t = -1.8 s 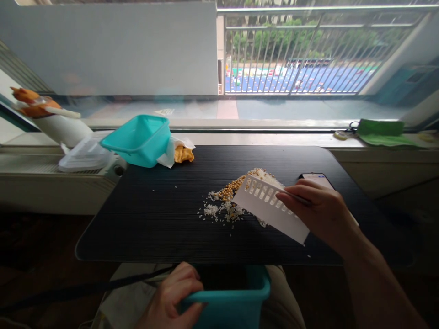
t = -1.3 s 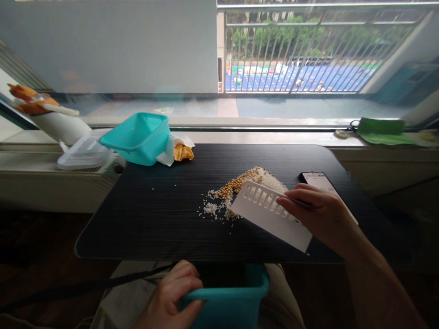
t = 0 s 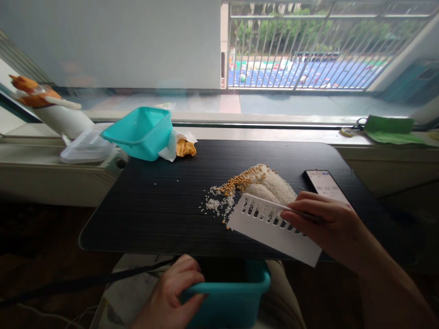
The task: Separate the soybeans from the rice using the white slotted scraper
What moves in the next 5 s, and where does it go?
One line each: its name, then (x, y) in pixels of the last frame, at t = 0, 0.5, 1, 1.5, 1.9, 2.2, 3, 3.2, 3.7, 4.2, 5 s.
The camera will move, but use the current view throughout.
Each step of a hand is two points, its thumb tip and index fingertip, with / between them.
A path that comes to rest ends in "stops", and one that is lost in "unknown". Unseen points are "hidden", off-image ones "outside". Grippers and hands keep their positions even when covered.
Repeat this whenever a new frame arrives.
white slotted scraper: (274, 228) (267, 229) (257, 246) (269, 215) (273, 201) (266, 197) (284, 237) (276, 245) (265, 258) (271, 218) (258, 232)
yellow soybeans: (235, 183) (235, 183) (235, 183) (235, 183) (235, 183) (226, 187) (235, 181) stops
right hand: (282, 212)/(284, 223) (274, 216)/(275, 225) (267, 234)/(267, 245) (283, 199)/(284, 208) (285, 189)/(285, 195) (274, 185)/(275, 193) (301, 229)/(302, 234) (292, 240)/(292, 246) (283, 251)/(279, 257) (282, 212)/(285, 219) (274, 227)/(273, 235)

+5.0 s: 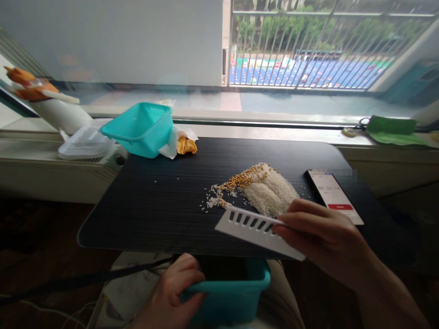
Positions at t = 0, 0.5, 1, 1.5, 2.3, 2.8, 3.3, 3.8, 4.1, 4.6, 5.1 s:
white slotted scraper: (261, 231) (261, 210) (261, 217) (246, 235) (267, 207) (240, 214) (197, 239) (268, 245) (269, 233) (255, 200) (254, 210)
teal plastic tub: (226, 285) (226, 284) (226, 285) (226, 285) (226, 285) (226, 285) (192, 283) (230, 293) (235, 293) (232, 290) (224, 288)
left hand: (201, 283)/(207, 296) (203, 283)/(207, 297) (203, 284)/(207, 296) (201, 285)/(205, 297) (201, 283)/(206, 296) (201, 285)/(205, 297) (168, 283)/(168, 293) (198, 292)/(206, 303) (204, 292)/(211, 304) (200, 291)/(209, 301) (195, 288)/(201, 298)
right hand: (277, 227)/(276, 235) (270, 204)/(272, 212) (273, 211)/(274, 218) (259, 232)/(259, 236) (275, 200)/(279, 207) (253, 212)/(255, 217) (209, 236)/(215, 238) (284, 248)/(281, 252) (288, 231)/(286, 236) (262, 189)/(265, 198) (263, 202)/(266, 210)

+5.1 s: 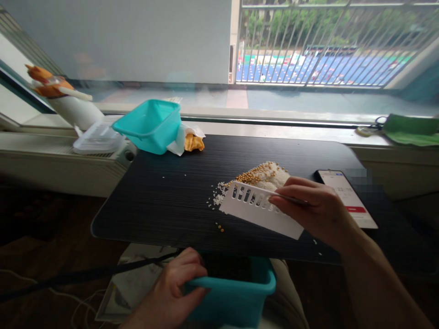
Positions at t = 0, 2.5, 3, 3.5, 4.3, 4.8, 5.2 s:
white slotted scraper: (262, 208) (237, 185) (242, 193) (293, 211) (265, 165) (215, 162) (208, 178)
teal plastic tub: (229, 284) hidden hidden (249, 277) stops
right hand: (272, 200)/(275, 208) (263, 185)/(247, 186) (272, 190)/(254, 195) (338, 226)/(319, 212) (295, 167)/(280, 163) (229, 152)/(216, 150) (223, 161)/(207, 165)

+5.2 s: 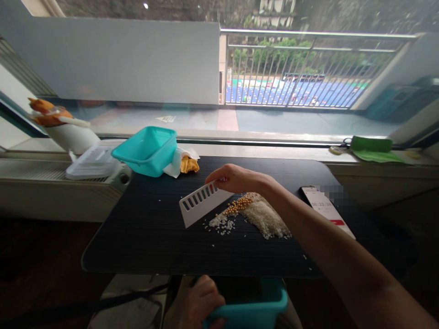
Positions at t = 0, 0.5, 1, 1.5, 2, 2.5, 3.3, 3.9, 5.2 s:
white slotted scraper: (205, 201) (213, 204) (225, 200) (259, 208) (266, 215) (263, 214) (262, 218) (261, 219) (264, 197)
left hand: (227, 311)/(223, 317) (225, 310)/(223, 314) (221, 310)/(224, 317) (220, 311)/(226, 314) (220, 311)/(226, 316) (220, 310)/(227, 316) (219, 311)/(226, 316) (219, 312)/(226, 316) (215, 307)/(220, 318)
right hand: (219, 185)/(204, 188) (224, 185)/(209, 188) (238, 180)/(224, 187) (280, 206)/(261, 201) (286, 212)/(266, 207) (283, 210)/(267, 206) (278, 208)/(263, 206) (277, 211)/(263, 208) (284, 194)/(268, 190)

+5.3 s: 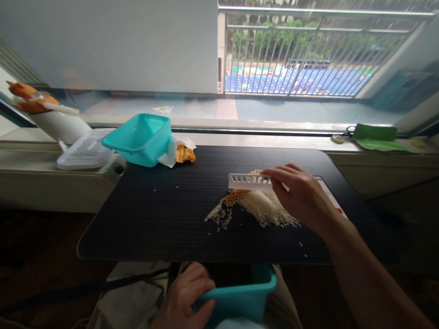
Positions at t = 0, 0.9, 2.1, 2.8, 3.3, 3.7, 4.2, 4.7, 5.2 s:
white slotted scraper: (256, 183) (266, 196) (279, 220) (285, 239) (245, 189) (244, 191) (231, 184) (230, 186) (212, 201)
teal plastic tub: (234, 289) (233, 289) (235, 291) (235, 290) (235, 291) (235, 290) (235, 290) (233, 290) (201, 292)
yellow soybeans: (234, 196) (236, 196) (238, 196) (238, 196) (233, 204) (233, 205) (235, 200) (234, 202) (230, 207)
left hand: (210, 293)/(215, 303) (210, 291)/(215, 302) (213, 290)/(218, 303) (214, 289)/(219, 302) (211, 292)/(216, 304) (210, 292)/(215, 304) (211, 292)/(215, 303) (206, 292)/(212, 303) (180, 291)/(183, 302)
right hand: (273, 177)/(258, 175) (287, 191)/(270, 190) (306, 215)/(292, 212) (310, 233)/(295, 231) (265, 181)/(249, 180) (260, 178)/(246, 181) (249, 172)/(236, 174) (248, 172)/(233, 175) (228, 186)/(215, 191)

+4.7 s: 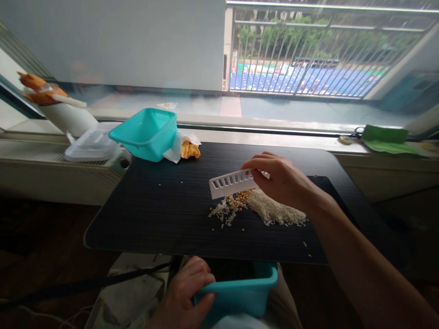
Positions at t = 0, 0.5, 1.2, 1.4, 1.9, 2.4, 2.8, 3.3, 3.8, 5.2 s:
white slotted scraper: (236, 183) (218, 197) (250, 208) (251, 192) (275, 197) (282, 197) (281, 206) (322, 255) (291, 247) (267, 201)
teal plastic tub: (235, 285) (204, 285) (220, 287) (225, 288) (237, 287) (237, 286) (237, 287) (239, 287) (245, 289) (243, 289)
yellow soybeans: (239, 198) (235, 203) (244, 191) (241, 202) (241, 195) (243, 193) stops
left hand: (209, 285)/(215, 297) (184, 284)/(186, 295) (193, 287)/(202, 295) (200, 288)/(208, 298) (212, 288)/(219, 297) (215, 286)/(220, 297) (215, 287)/(220, 298) (216, 285)/(222, 299) (222, 286)/(226, 300) (218, 288)/(225, 297)
right hand: (255, 169)/(239, 172) (235, 182)/(221, 187) (271, 200)/(252, 200) (272, 188)/(255, 185) (295, 192)/(278, 189) (303, 192)/(286, 188) (304, 199)/(287, 195) (361, 256)/(343, 251) (322, 248)/(306, 243) (287, 197)/(272, 195)

